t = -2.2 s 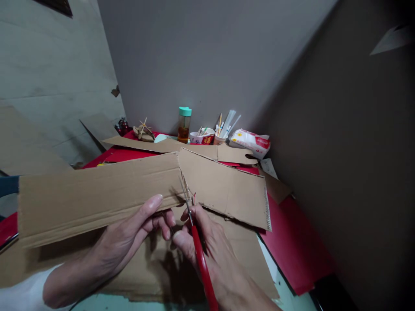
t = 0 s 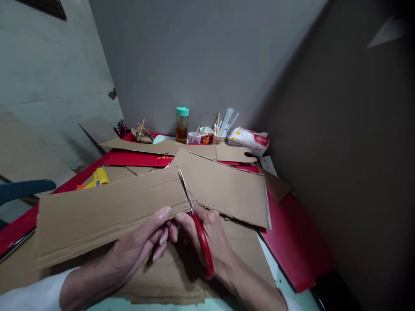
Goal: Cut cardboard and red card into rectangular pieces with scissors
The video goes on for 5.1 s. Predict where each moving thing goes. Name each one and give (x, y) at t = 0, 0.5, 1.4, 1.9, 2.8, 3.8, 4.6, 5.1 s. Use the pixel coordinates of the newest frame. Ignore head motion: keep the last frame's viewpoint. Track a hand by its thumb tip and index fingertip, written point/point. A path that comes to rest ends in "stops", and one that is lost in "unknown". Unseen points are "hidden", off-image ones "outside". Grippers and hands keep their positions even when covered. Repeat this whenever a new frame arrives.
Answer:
red-handled scissors: (196, 221) (198, 223) (199, 220) (201, 215) (228, 198) (204, 229) (197, 235) (197, 232)
narrow cardboard rectangle with red back: (113, 213) (112, 216) (116, 217) (121, 213) (130, 186) (131, 167) stops
left hand: (172, 207)/(171, 236) (175, 212)/(174, 246) (178, 216)/(180, 248) (177, 218)/(180, 251) (157, 230)/(164, 222) (155, 202)/(156, 209) (159, 209)/(160, 215) (163, 207)/(159, 228)
right hand: (177, 211)/(178, 235) (178, 212)/(182, 228) (179, 210)/(187, 225) (182, 203)/(189, 226) (207, 196)/(207, 189) (181, 236)/(183, 230) (173, 241)/(186, 243) (175, 238)/(184, 241)

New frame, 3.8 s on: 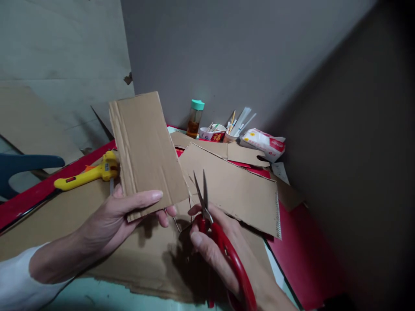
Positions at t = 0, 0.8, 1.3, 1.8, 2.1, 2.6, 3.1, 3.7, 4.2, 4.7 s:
red-handled scissors: (215, 230) (208, 234) (208, 232) (205, 228) (203, 225) (207, 231) (213, 221) (260, 195) (263, 193) (243, 262)
narrow cardboard rectangle with red back: (147, 154) (148, 154) (146, 154) (146, 154) (147, 159) (147, 159) (158, 168) (183, 209) (190, 206) (168, 164)
left hand: (167, 194)/(167, 201) (170, 202)/(171, 209) (174, 200)/(169, 221) (167, 199)/(165, 226) (173, 197)/(169, 213) (171, 202)/(169, 229) (174, 204)/(179, 215) (168, 235)/(181, 221) (176, 201)/(178, 190) (153, 166)/(159, 164)
right hand: (191, 233)/(192, 227) (182, 237)/(194, 241) (184, 235)/(193, 238) unknown

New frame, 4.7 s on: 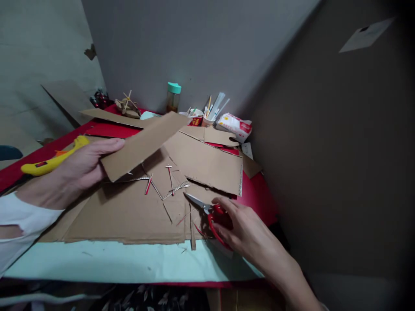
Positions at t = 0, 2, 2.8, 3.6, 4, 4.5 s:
red-handled scissors: (213, 213) hidden hidden hidden (227, 201) (227, 201)
narrow cardboard rectangle with red back: (147, 143) (154, 188) hidden (157, 217) (160, 229) (166, 228)
left hand: (132, 146)/(138, 144) (151, 165)/(151, 164) (154, 181)/(157, 179) (158, 185)/(156, 187) (154, 200)/(158, 203) (137, 234)/(157, 228)
right hand: (216, 220)/(211, 207) (154, 166)/(141, 167) (133, 112)/(138, 110) (194, 206)/(190, 202) (190, 215)/(185, 209) (190, 227)/(187, 214)

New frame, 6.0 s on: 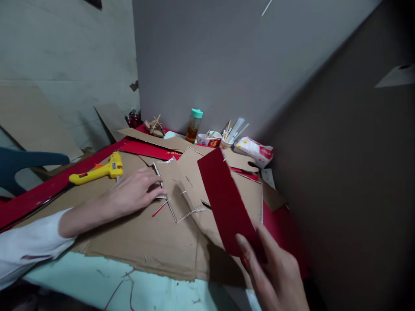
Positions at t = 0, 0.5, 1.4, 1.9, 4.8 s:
narrow cardboard rectangle with red back: (228, 206) (203, 182) (189, 181) hidden (181, 178)
small cardboard piece with torn white edges: (178, 188) (180, 192) (161, 168) (177, 178) (167, 209)
left hand: (166, 189)/(162, 187) (175, 182)/(172, 166) (178, 184)/(181, 175) (171, 168)/(172, 157) (135, 154)/(147, 158)
right hand: (240, 240)/(235, 221) (214, 187)/(206, 183) (196, 207)/(206, 179) unknown

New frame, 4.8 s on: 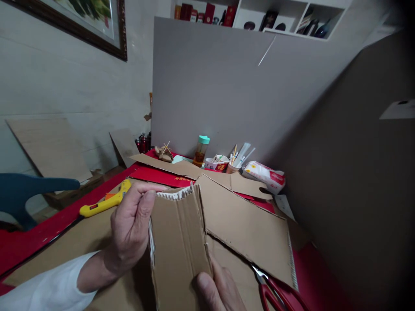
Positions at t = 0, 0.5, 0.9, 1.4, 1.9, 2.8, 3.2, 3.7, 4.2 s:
narrow cardboard rectangle with red back: (197, 216) (199, 217) (206, 219) (200, 235) (236, 208) (194, 226) (190, 214) (188, 202) (186, 202)
small cardboard piece with torn white edges: (179, 251) (178, 251) (188, 249) (179, 253) (162, 205) (150, 210) stops
large cardboard sheet: (245, 229) (245, 229) (245, 229) (245, 229) (245, 229) (245, 229) (250, 226) (272, 209) (247, 222)
left hand: (152, 190)/(162, 193) (155, 186)/(162, 192) (174, 190)/(173, 187) (178, 192)/(172, 190) (150, 172)/(147, 170) (200, 217)/(196, 206) (190, 206)/(187, 197) (187, 197)/(185, 190) (187, 202)/(179, 198)

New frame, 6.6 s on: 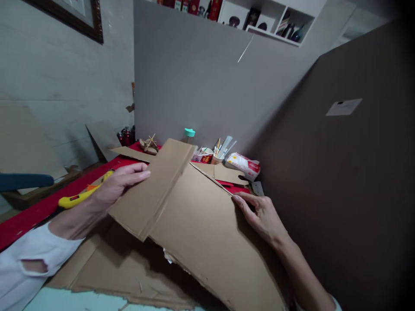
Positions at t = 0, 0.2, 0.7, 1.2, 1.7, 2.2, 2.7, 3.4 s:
narrow cardboard rectangle with red back: (156, 187) (163, 202) (164, 203) (148, 171) (170, 187) (175, 192) (175, 200) (184, 207)
large cardboard sheet: (214, 238) (222, 245) (225, 236) (210, 209) (188, 240) (176, 245) (176, 250) (185, 255)
left hand: (157, 175)/(153, 179) (163, 186)/(155, 191) (164, 188)/(155, 192) (141, 167)/(136, 171) (168, 187)/(157, 188) (175, 191)/(164, 187) (156, 172)/(150, 161) (163, 190)/(165, 166)
right hand: (234, 196)/(230, 205) (236, 192)/(233, 199) (237, 195)/(235, 200) (240, 191)/(235, 199) (216, 202)/(214, 212) (188, 220)/(196, 203) (199, 224)/(197, 206) (220, 216)/(212, 206)

